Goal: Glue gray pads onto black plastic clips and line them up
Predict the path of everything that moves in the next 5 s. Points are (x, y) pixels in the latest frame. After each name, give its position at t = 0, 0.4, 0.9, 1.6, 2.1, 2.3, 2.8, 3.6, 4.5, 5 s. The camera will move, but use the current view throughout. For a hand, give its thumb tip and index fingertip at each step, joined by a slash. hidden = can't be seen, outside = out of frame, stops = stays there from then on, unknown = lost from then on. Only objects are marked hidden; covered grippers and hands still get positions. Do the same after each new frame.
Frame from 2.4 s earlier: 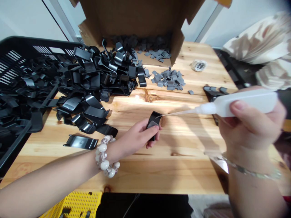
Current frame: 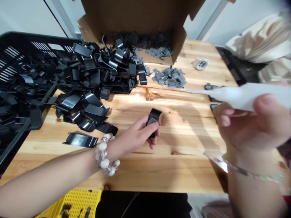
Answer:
white glue bottle: (255, 96) (182, 113) (183, 118) (182, 121) (178, 124) (180, 121) (188, 115) (180, 114) outside (264, 89)
black plastic clip: (153, 122) (155, 122) (158, 128) (158, 128) (158, 128) (158, 128) (155, 132) (157, 137) (278, 69) (242, 94)
small gray pad: (152, 121) (154, 122) (161, 121) (161, 122) (160, 121) (161, 122) (159, 123) hidden (272, 59) (238, 88)
left hand: (159, 122)/(159, 127) (159, 123)/(159, 127) (161, 129)/(161, 133) (160, 129)/(162, 132) (159, 129)/(159, 135) (160, 129)/(162, 132) (160, 123)/(163, 131) (161, 124)/(162, 127) (152, 112)/(155, 116) (156, 116)/(156, 121)
right hand: (251, 97)/(254, 101) (165, 124)/(168, 117) (165, 121)/(169, 120) (166, 123)/(168, 120) (165, 124)/(166, 121) (165, 122)/(168, 121) (165, 122)/(169, 121) (163, 122)/(167, 121) (255, 81)/(263, 82) (250, 89)/(251, 90)

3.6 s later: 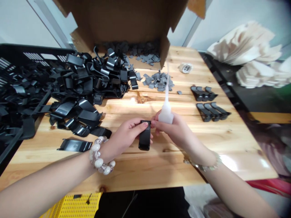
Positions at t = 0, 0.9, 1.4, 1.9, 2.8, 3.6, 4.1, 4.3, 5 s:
white glue bottle: (166, 114) (261, 74) (239, 88) (218, 87) (147, 76) (141, 73) (166, 111) (170, 111) (177, 111)
black plastic clip: (145, 135) (226, 75) (219, 93) (211, 92) (219, 93) stops
small gray pad: hidden (232, 65) (219, 88) (218, 88) stops
black plastic clip: (133, 80) (133, 80) (133, 80) (133, 80) (133, 80) (133, 81) (144, 122) (149, 123) (142, 119)
small gray pad: hidden hidden hidden hidden hidden hidden (151, 126) (158, 123) (156, 120)
left hand: (150, 124)/(152, 127) (141, 113)/(146, 117) (146, 117)/(147, 122) (146, 119)/(147, 124) (147, 123)/(147, 130) (146, 125)/(148, 127) (145, 120)/(147, 109) (150, 126)/(150, 117) (145, 119)/(150, 121)
right hand: (151, 122)/(156, 121) (225, 82)/(232, 82) (228, 89)/(229, 89) (211, 91)/(215, 90) (144, 80)/(147, 77) (132, 79)/(136, 80) (153, 130)/(158, 121) (160, 127)/(163, 118) (158, 121)/(165, 115)

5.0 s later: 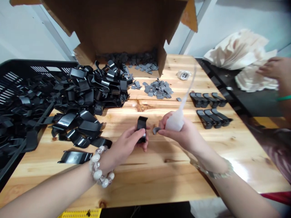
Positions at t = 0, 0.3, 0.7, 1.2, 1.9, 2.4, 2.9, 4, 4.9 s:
white glue bottle: (176, 121) (170, 125) (170, 126) (170, 126) (172, 127) (175, 122) (165, 129) (174, 114) (212, 109)
black plastic clip: (141, 129) (139, 127) (136, 126) (135, 125) (135, 127) (141, 133) (143, 134) stops
small gray pad: (156, 130) (152, 133) (150, 132) (151, 133) (147, 130) (155, 129) (144, 138) (142, 133) (143, 134)
left hand: (145, 129)/(150, 130) (149, 135)/(148, 135) (147, 133)/(147, 130) (146, 131)/(147, 129) (147, 132)/(146, 129) (142, 129)/(150, 134) (152, 140)/(154, 135) (147, 131)/(154, 137) (150, 134)/(157, 136)
right hand: (157, 131)/(165, 125) (153, 134)/(160, 128) (153, 135)/(160, 127) (153, 137)/(159, 128) (154, 134)/(160, 128) (156, 127)/(164, 122) (147, 137)/(155, 129) (171, 110)/(171, 117) (205, 107)/(213, 112)

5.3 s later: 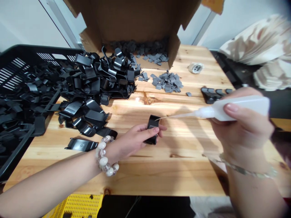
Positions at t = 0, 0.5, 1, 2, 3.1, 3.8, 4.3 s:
white glue bottle: (237, 108) (237, 111) (236, 112) (236, 123) (184, 114) (180, 122) (178, 123)
small gray pad: (151, 127) (152, 128) (152, 128) (151, 126) (153, 129) (159, 125) (159, 125)
left hand: (160, 129)/(166, 129) (161, 130)/(167, 131) (161, 130)/(167, 131) (159, 126)/(164, 130) (157, 128)/(164, 130) (158, 134)/(163, 136) (158, 134)/(162, 138)
right hand: (223, 108)/(228, 105) (220, 110)/(225, 104) (218, 113)/(223, 106) (207, 120)/(220, 115) (171, 124)/(176, 115) (164, 124)/(167, 124) (163, 125)/(165, 124)

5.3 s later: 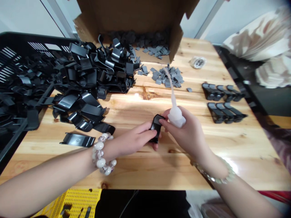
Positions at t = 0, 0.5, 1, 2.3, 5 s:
white glue bottle: (176, 116) (175, 117) (193, 108) (239, 190) hidden
black plastic clip: (156, 128) (153, 134) (147, 133) (148, 132) (247, 113)
small gray pad: (157, 121) (155, 124) (150, 124) hidden (241, 107)
left hand: (158, 131)/(162, 135) (161, 127)/(164, 136) (157, 124)/(157, 127) (202, 173)/(190, 166) (76, 150)/(77, 136)
right hand: (161, 120)/(166, 117) (158, 125)/(164, 121) (174, 111)/(177, 110) (219, 199)/(211, 182) unknown

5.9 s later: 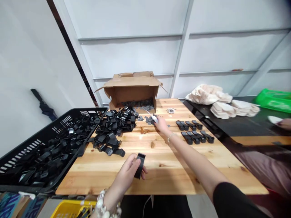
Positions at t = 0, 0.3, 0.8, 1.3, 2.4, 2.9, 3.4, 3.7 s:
white glue bottle: (155, 119) (159, 120) (155, 132) (156, 133) (154, 135) (155, 135) (153, 136) (156, 132)
black plastic clip: (139, 165) (141, 139) (140, 135) (138, 134) (139, 134) (141, 136) stops
small gray pad: hidden (152, 126) (146, 140) (146, 141) stops
left hand: (142, 157)/(140, 164) (143, 135)/(142, 139) (146, 141)/(146, 142) (144, 141)/(144, 139) (146, 141)/(146, 141) (144, 148)/(147, 144) (147, 143)/(148, 140) (146, 142)/(149, 142)
right hand: (153, 119)/(154, 117) (152, 122)/(153, 121) (147, 138)/(151, 137) (147, 140)/(150, 137) (145, 140)/(149, 138) (146, 140)/(150, 138) (145, 141)/(149, 140) (150, 132)/(155, 132)

